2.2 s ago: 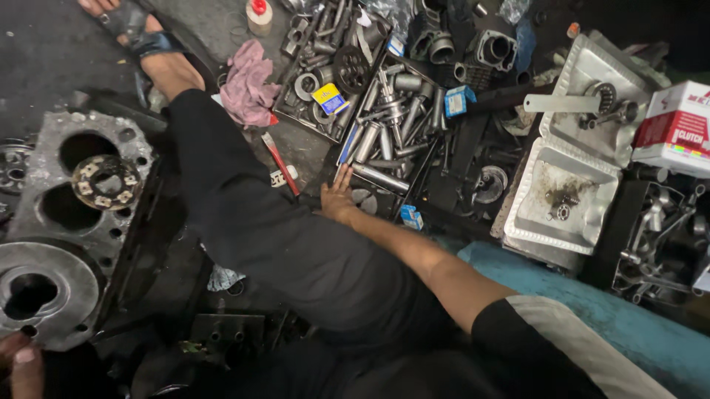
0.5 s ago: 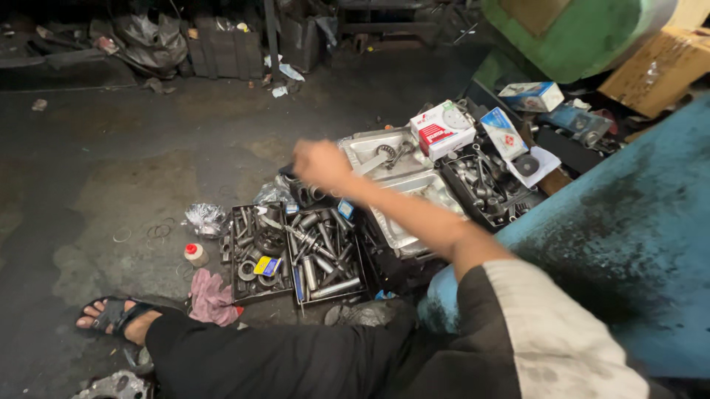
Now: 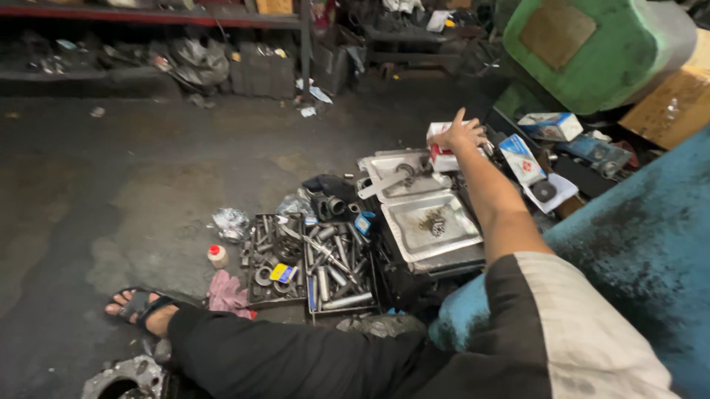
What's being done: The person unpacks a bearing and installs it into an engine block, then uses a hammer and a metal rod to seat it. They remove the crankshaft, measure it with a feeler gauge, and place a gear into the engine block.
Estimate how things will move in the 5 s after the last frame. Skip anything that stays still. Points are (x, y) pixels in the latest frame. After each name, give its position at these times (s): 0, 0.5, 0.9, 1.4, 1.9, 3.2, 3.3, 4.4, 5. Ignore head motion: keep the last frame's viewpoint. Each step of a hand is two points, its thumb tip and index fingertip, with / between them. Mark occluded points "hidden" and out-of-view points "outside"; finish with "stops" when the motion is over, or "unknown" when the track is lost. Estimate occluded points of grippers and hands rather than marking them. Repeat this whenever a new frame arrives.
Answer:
red and white clutch box: (445, 145) (220, 168) outside outside outside (94, 377) (94, 383) (94, 398) (94, 397)
right hand: (423, 141)/(463, 102) (226, 124)/(205, 158) (117, 368)/(83, 398) outside outside (105, 328)/(80, 361) (104, 330)/(79, 365) (107, 332)/(72, 367) (111, 322)/(98, 318)

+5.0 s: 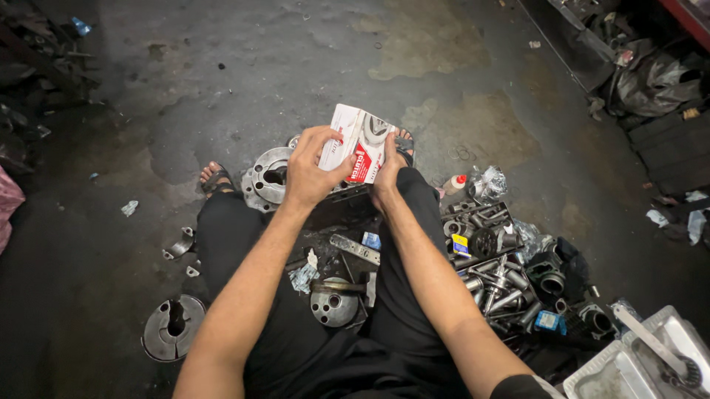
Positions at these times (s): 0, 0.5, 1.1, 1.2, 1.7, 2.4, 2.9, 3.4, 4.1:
left hand: (351, 158)/(339, 138) (348, 161)/(334, 148) (346, 161)/(333, 146) (348, 160)/(333, 149) (347, 157)/(334, 146) (346, 157)/(332, 138) (345, 157)/(334, 140) (343, 158)/(330, 140) (341, 154)/(328, 127)

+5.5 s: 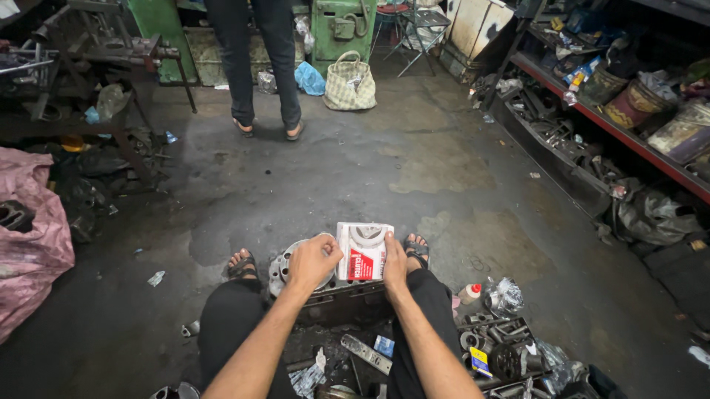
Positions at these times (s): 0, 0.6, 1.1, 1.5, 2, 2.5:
red and white clutch box: (364, 252) (379, 246) (388, 241) (396, 239) (375, 250) (376, 255)
left hand: (337, 249)/(333, 247) (356, 248)/(350, 248) (353, 250)/(354, 252) (341, 298)/(337, 291) (343, 272)/(329, 227) (352, 258)/(355, 219)
right hand: (391, 234)/(377, 238) (402, 226)/(400, 234) (421, 234)/(409, 232) (432, 236)/(412, 227) (411, 236)/(401, 231) (406, 237)/(392, 236)

